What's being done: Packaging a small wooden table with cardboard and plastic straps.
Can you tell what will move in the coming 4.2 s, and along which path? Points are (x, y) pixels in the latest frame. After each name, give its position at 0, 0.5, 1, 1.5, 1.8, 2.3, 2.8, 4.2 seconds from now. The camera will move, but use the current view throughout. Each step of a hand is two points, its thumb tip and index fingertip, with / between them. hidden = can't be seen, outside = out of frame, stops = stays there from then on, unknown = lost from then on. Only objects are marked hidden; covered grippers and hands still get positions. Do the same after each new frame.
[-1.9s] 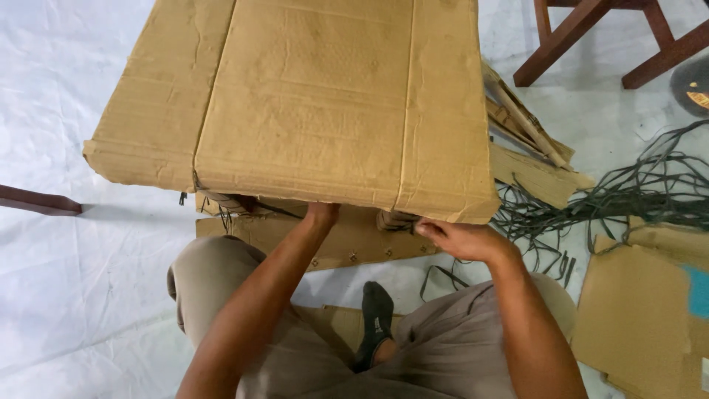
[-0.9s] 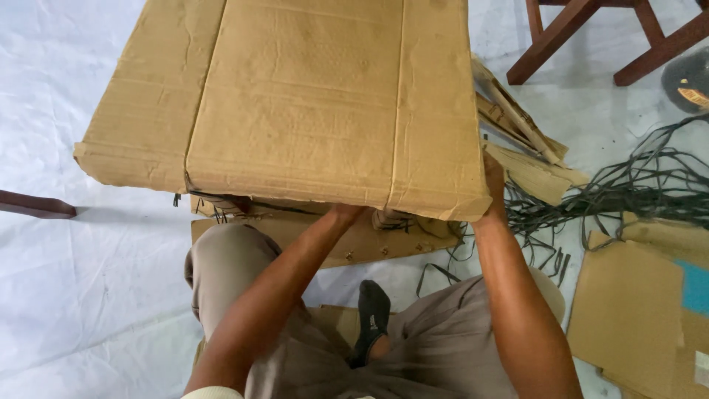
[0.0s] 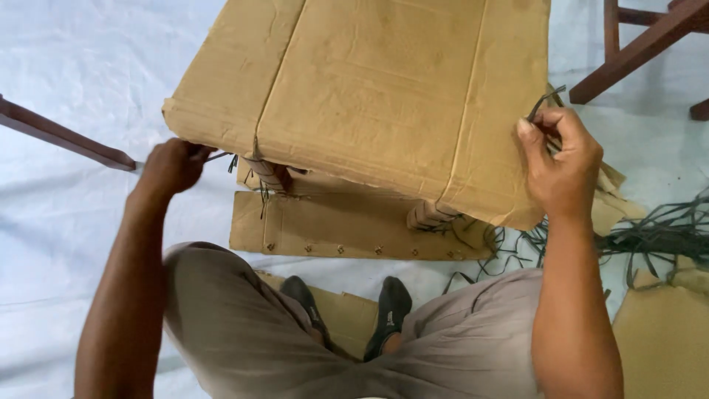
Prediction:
dark plastic strap: (218, 156) (531, 111) (339, 83) (357, 83) (357, 82) (377, 86) (370, 94) (353, 100)
left hand: (207, 149)/(205, 149) outside/(217, 18) (534, 121)/(550, 110) (533, 125)/(546, 111) (519, 130)/(516, 121) (233, 55)/(234, 51) (201, 59)/(203, 42) (528, 153)/(532, 137)
right hand: (524, 122)/(535, 130) (518, 131)/(529, 136) (532, 125)/(539, 131) (541, 123)/(553, 127) (536, 123)/(540, 129) (526, 131)/(533, 135) (541, 130)/(548, 137) (544, 149)/(547, 156)

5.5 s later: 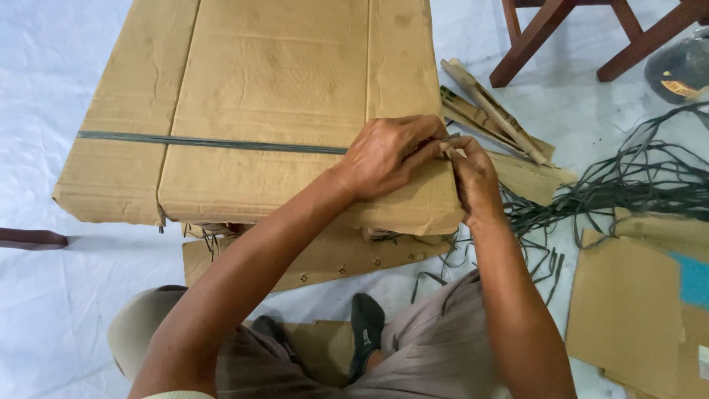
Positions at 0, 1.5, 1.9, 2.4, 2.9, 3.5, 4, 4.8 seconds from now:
left hand: (440, 147)/(435, 139) (469, 135)/(472, 127) (447, 150)/(462, 137) (450, 151)/(452, 144) (453, 154)/(454, 145) (451, 150)/(449, 141) (453, 145)/(450, 137) (450, 156)/(451, 148)
right hand: (449, 149)/(451, 147) (452, 162)/(453, 165) (460, 155)/(459, 160) (461, 155)/(464, 159) (463, 155)/(469, 160) (466, 152)/(467, 153) (454, 154)/(460, 159) (463, 156)/(459, 158)

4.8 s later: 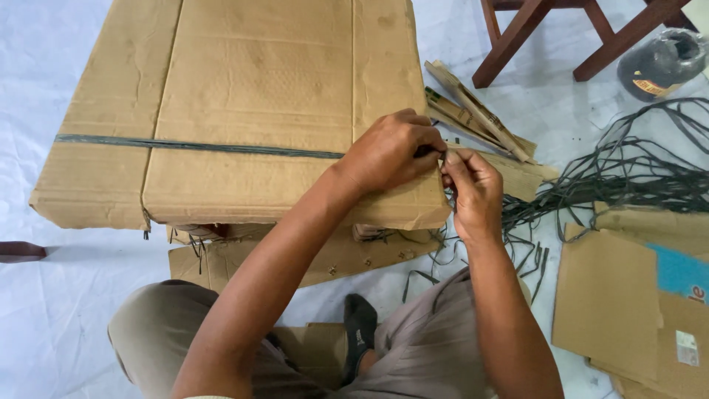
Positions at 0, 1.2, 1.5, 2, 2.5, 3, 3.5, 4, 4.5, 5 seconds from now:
dark plastic strap: (246, 149) (250, 147) (254, 145) (254, 154) (251, 157) (223, 147) (260, 174) stops
left hand: (436, 159)/(437, 150) (434, 163)/(442, 149) (450, 160)/(444, 152) (441, 165)/(436, 159) (444, 181)/(439, 174) (428, 182)/(418, 165) (448, 291)/(433, 291) (405, 314)/(405, 302) (375, 318)/(374, 286) (377, 320)/(380, 285)
right hand: (449, 158)/(446, 160) (449, 181)/(446, 179) (454, 182)/(448, 176) (452, 193)/(448, 190) (455, 248)/(455, 247) (404, 287)/(406, 276) (391, 334)/(398, 322) (540, 266)/(534, 259) (480, 273)/(486, 263) (443, 235)/(462, 220)

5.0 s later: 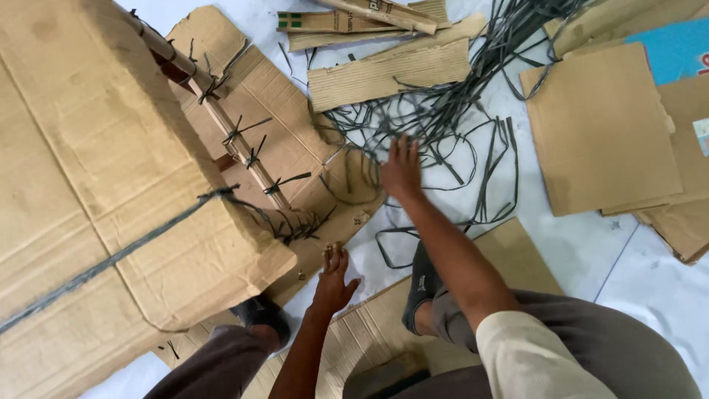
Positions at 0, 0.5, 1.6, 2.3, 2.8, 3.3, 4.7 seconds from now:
dark plastic strap: hidden hidden (455, 92) (390, 203) (367, 233) (234, 297) outside
left hand: (358, 283)/(344, 249) (358, 282)/(344, 248) (357, 286)/(343, 251) (361, 279)/(347, 253) (306, 261)/(305, 253) (201, 294)/(212, 298) outside
right hand: (382, 164)/(394, 137) (410, 118)/(413, 112) (418, 114)/(413, 109) (348, 251)/(343, 241) (310, 262)/(305, 252) (247, 306)/(249, 297) (144, 314)/(146, 296)

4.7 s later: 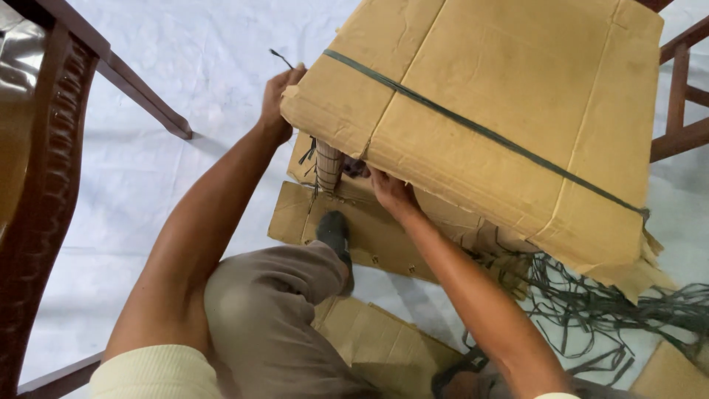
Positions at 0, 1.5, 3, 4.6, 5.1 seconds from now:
dark plastic strap: (286, 62) (329, 159) (383, 187) (329, 168) (280, 197)
left hand: (311, 80)/(320, 83) (413, 204)/(425, 192) (461, 228)/(465, 218) (367, 186)/(368, 174) (248, 160)/(248, 170)
right hand: (374, 159)/(378, 152) (525, 252)/(523, 237) (497, 244)/(492, 227) (603, 200)/(594, 193) (658, 186)/(666, 172)

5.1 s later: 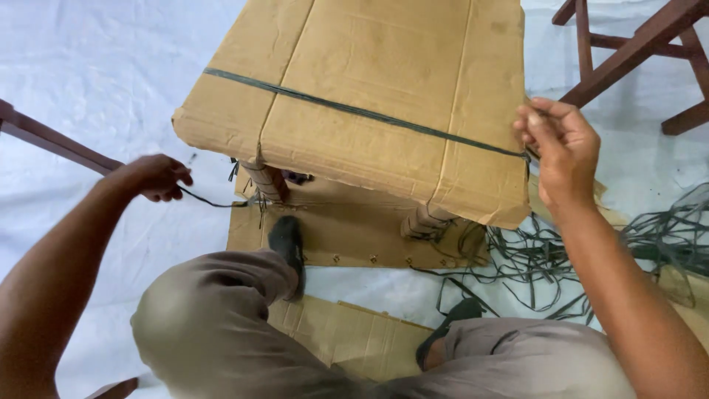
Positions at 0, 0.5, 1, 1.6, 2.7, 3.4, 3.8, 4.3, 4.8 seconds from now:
dark plastic strap: (211, 202) (507, 116) (358, 53) (368, 49) (388, 61) (369, 49) (374, 55) stops
left hand: (188, 177)/(192, 187) outside/(237, 4) (500, 96)/(490, 94) (470, 95)/(468, 86) (339, 45)/(342, 35) (515, 90)/(516, 89) (526, 96)/(529, 94) (528, 89)/(527, 78) (535, 95)/(543, 87)
right hand: (537, 117)/(541, 104) (505, 117)/(506, 107) (512, 106)/(513, 101) (514, 104)/(518, 103) (592, 107)/(595, 109) (571, 94)/(575, 91) (550, 77)/(552, 72) (542, 86)/(536, 110) (554, 85)/(540, 101)

